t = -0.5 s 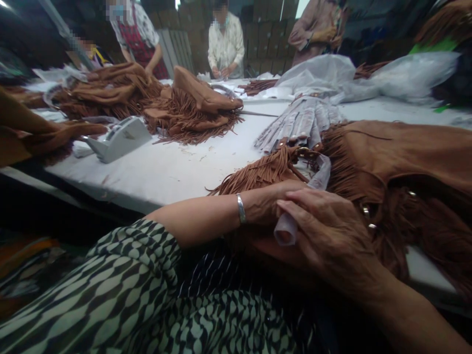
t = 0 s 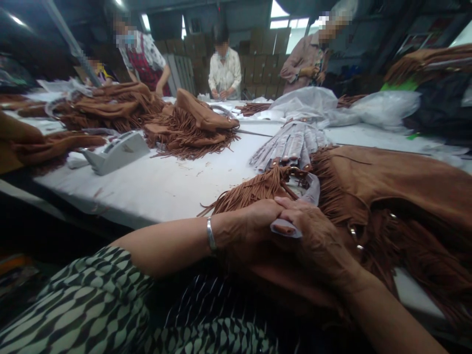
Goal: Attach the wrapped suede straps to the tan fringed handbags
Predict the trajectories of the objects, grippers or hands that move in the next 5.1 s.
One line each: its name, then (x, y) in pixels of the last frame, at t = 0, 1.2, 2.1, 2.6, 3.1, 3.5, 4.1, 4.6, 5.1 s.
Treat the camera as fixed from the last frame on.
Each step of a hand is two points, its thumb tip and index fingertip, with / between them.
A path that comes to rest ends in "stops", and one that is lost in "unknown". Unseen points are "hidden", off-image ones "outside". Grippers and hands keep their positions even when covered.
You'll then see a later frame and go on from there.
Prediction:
tan fringed suede handbag: hidden (273, 248) (277, 245) (276, 244) (281, 250) (278, 245) (239, 225) stops
wrapped suede strap: (311, 197) (309, 191) (332, 204) (341, 204) (329, 195) (320, 192) (304, 180) (315, 188) (330, 200)
right hand: (285, 223)/(278, 215) (296, 220)/(281, 208) (285, 207)/(278, 210) (284, 215)/(283, 216) (328, 172)/(325, 182) (328, 185)/(329, 188) (314, 188)/(314, 199) (322, 191)/(321, 201) (340, 187)/(336, 200)

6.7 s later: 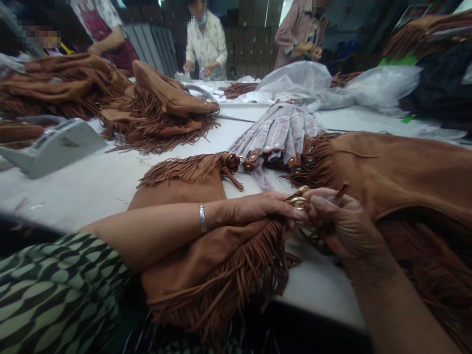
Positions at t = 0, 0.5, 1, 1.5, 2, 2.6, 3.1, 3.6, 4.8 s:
wrapped suede strap: (295, 211) (296, 219) (297, 217) (300, 217) (299, 201) (299, 215) (298, 192) (292, 184) (300, 179)
left hand: (306, 221)/(304, 220) (302, 213)/(302, 213) (283, 198)/(296, 210) (279, 188)/(293, 204) (286, 196)/(289, 214) (282, 202)/(280, 216) (284, 203)/(283, 215) (284, 201)/(284, 217) (286, 206)/(285, 224)
right hand: (309, 200)/(310, 198) (331, 195)/(304, 205) (316, 210)/(301, 206) (319, 194)/(315, 212) (305, 204)/(298, 204) (312, 201)/(307, 206) (307, 194)/(304, 198) (295, 190)/(293, 195) (314, 216)/(299, 211)

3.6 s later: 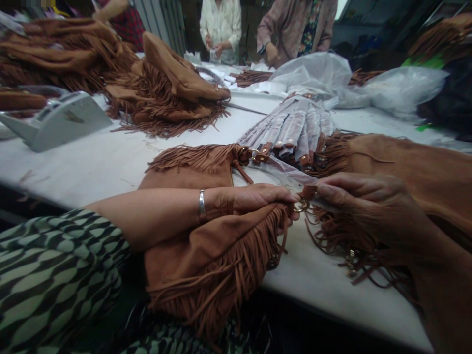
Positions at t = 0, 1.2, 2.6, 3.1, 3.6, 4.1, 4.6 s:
tan fringed suede handbag: (210, 228) (205, 230) (207, 232) (204, 233) (205, 235) (208, 236) (204, 240)
wrapped suede strap: (310, 181) (318, 177) hidden (312, 201) (319, 195) (321, 186) (327, 193)
left hand: (298, 198)/(297, 214) (299, 203)/(298, 221) (310, 209)/(302, 230) (311, 214)/(301, 243) (310, 208)/(298, 222) (263, 180)/(267, 180) (352, 233)/(334, 230)
right hand: (314, 188)/(308, 193) (329, 215)/(311, 209) unknown

